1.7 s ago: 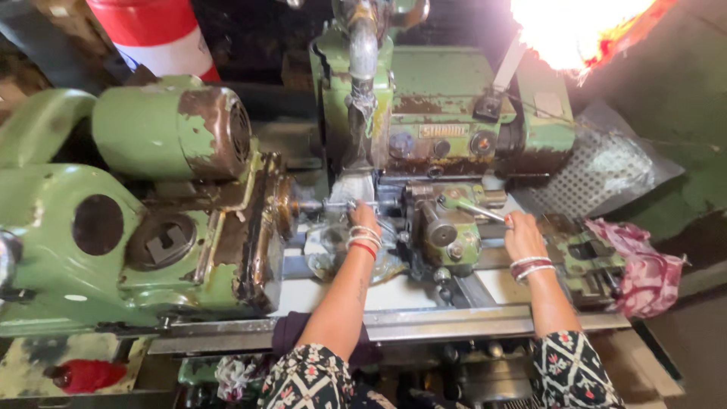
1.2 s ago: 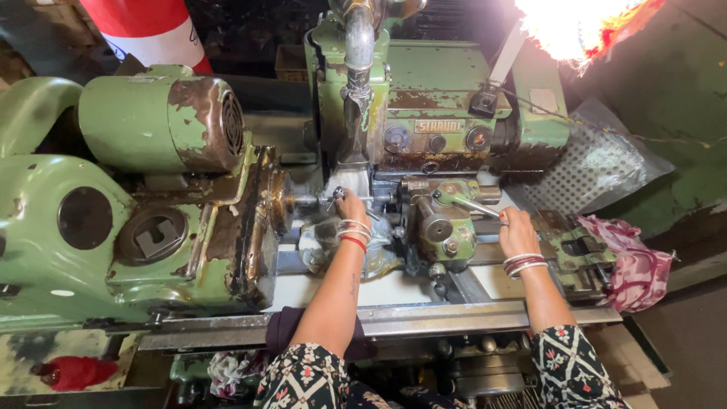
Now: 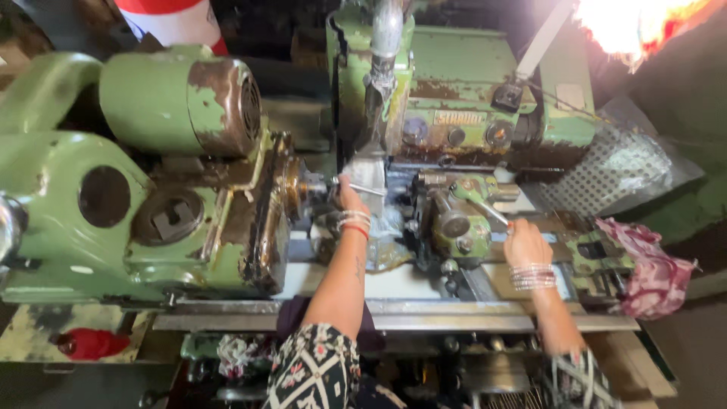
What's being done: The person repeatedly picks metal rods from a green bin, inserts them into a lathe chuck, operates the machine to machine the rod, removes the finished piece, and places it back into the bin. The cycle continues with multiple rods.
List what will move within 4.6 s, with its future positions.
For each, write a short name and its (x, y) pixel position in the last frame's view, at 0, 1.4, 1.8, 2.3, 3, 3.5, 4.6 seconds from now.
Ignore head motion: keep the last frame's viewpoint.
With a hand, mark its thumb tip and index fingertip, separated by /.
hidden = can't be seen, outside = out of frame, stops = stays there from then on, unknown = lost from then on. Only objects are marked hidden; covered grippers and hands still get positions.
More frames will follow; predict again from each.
thin steel rod: (361, 189) (362, 198) (364, 199) (369, 200) hidden hidden outside
small metal driving dog clamp: (336, 182) hidden hidden hidden hidden hidden outside
left hand: (341, 165)/(348, 168) (336, 174)/(348, 173) (336, 176)/(347, 174) (337, 175)/(349, 176) (399, 208)/(389, 201) (149, 352)/(138, 351) outside
right hand: (515, 219)/(517, 223) (526, 211)/(521, 210) (514, 236)/(519, 229) (532, 233)/(524, 217) (544, 325)/(545, 307) (412, 388)/(409, 376) (252, 403)/outside

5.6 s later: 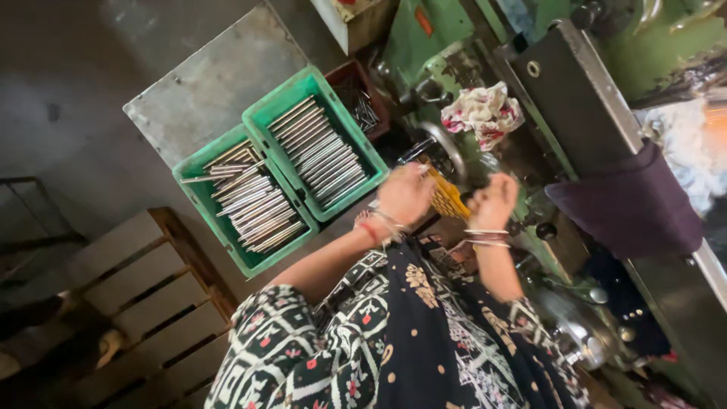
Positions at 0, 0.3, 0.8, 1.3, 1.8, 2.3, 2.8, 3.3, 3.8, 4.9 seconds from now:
thin steel rod: (402, 185) (334, 185) hidden hidden hidden hidden hidden hidden hidden hidden
thin steel rod: hidden hidden hidden (212, 172) (395, 143) (431, 138) (418, 140) (447, 146) (381, 157) outside
small metal driving dog clamp: (519, 180) (530, 184) (533, 182) (508, 180) (437, 137) (461, 127) (451, 155) (423, 148) (396, 141) outside
left hand: (425, 181)/(416, 171) (340, 186)/(345, 180) (255, 165)/(250, 161) (244, 164)/(238, 155) (421, 137)/(422, 125) (461, 131)/(463, 118) (463, 162)/(461, 137) (485, 185)/(476, 173) (425, 137)/(401, 145) outside
right hand: (499, 168)/(501, 169) (540, 190)/(533, 192) (542, 188)/(530, 191) (517, 180)/(506, 185) (469, 136)/(459, 145) (477, 131)/(472, 134) (465, 149)/(455, 176) (487, 172)/(477, 185) (551, 225)/(540, 227) outside

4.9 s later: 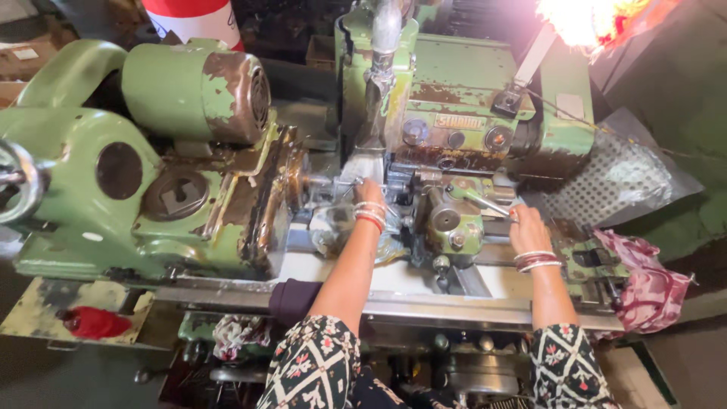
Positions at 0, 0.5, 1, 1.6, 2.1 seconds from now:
left hand: (365, 174)/(372, 181) (357, 167)/(359, 174) (355, 168)/(357, 171) (356, 167)/(359, 172) (358, 165)/(363, 175)

